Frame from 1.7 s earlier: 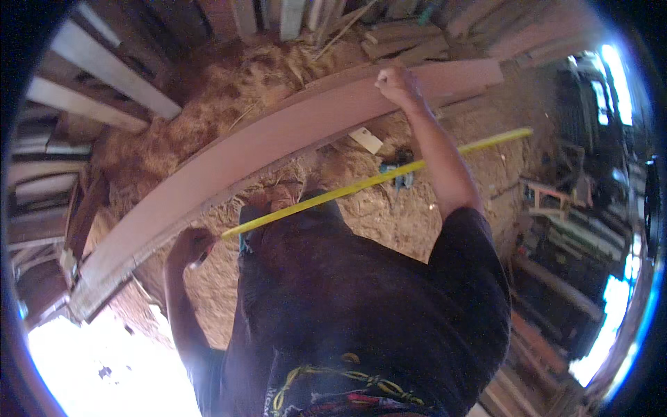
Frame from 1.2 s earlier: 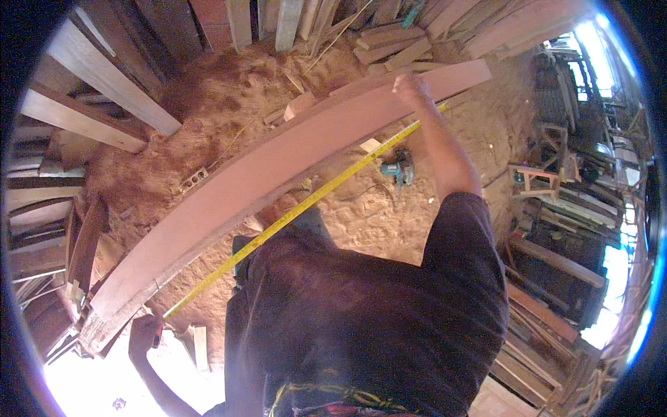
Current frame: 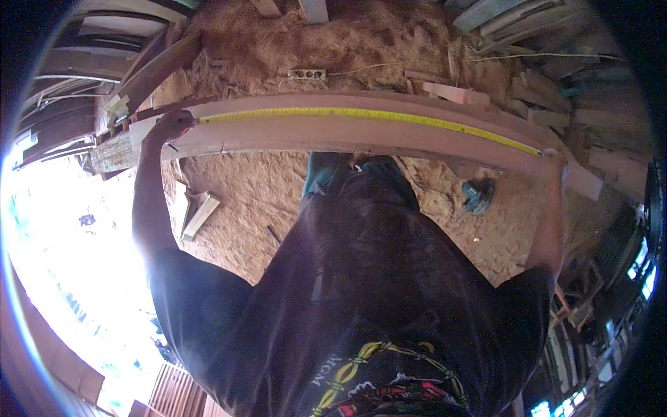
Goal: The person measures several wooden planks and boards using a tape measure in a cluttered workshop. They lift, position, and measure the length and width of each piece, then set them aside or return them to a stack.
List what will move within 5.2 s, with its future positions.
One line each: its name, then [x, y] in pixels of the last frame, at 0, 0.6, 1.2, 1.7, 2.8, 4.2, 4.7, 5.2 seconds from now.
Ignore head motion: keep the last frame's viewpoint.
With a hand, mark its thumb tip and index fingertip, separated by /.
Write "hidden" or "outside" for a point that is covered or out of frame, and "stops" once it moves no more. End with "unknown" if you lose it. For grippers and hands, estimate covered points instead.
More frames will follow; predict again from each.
orange and black tape measure with yellow blade: [188, 125] [188, 126] [193, 121] [211, 115] [102, 187] [112, 166] [141, 145] [146, 139]
left hand: [195, 122]/[189, 125] [201, 119]/[198, 119] [203, 117]/[204, 113] [215, 113]/[217, 107] [101, 190]/[98, 193] [121, 162]/[114, 166] [149, 144]/[142, 145] [151, 138]/[151, 134]
right hand: [545, 154]/[547, 151] [546, 155]/[550, 156] [476, 103]/[476, 99] [324, 101]/[335, 100] [357, 106]/[367, 108] [377, 109]/[384, 107] [380, 111]/[385, 116] [402, 114]/[399, 114]

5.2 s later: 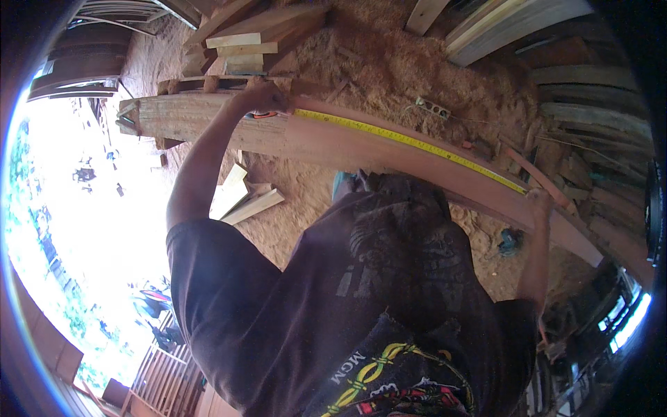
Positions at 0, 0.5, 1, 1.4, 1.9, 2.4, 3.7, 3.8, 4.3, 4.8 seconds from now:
orange and black tape measure with yellow blade: [271, 112] [261, 121] [384, 161] [501, 221] [474, 280] [496, 274] [553, 278] [553, 279] [551, 279] [548, 283]
left hand: [286, 115]/[279, 109] [279, 109]/[271, 111] [405, 145]/[399, 150] [506, 216]/[500, 209] [532, 217]/[551, 197] [536, 224]/[560, 200] [567, 242]/[584, 226] [565, 240]/[584, 227] [566, 242]/[584, 227] [551, 239]/[573, 220]
right hand: [531, 198]/[530, 197] [515, 197]/[518, 196] [460, 197]/[462, 190] [501, 234]/[504, 216] [485, 277]/[484, 270] [504, 269]/[496, 268] [555, 274]/[552, 274] [555, 275]/[553, 275] [552, 276]/[551, 275] [550, 279]/[548, 279]

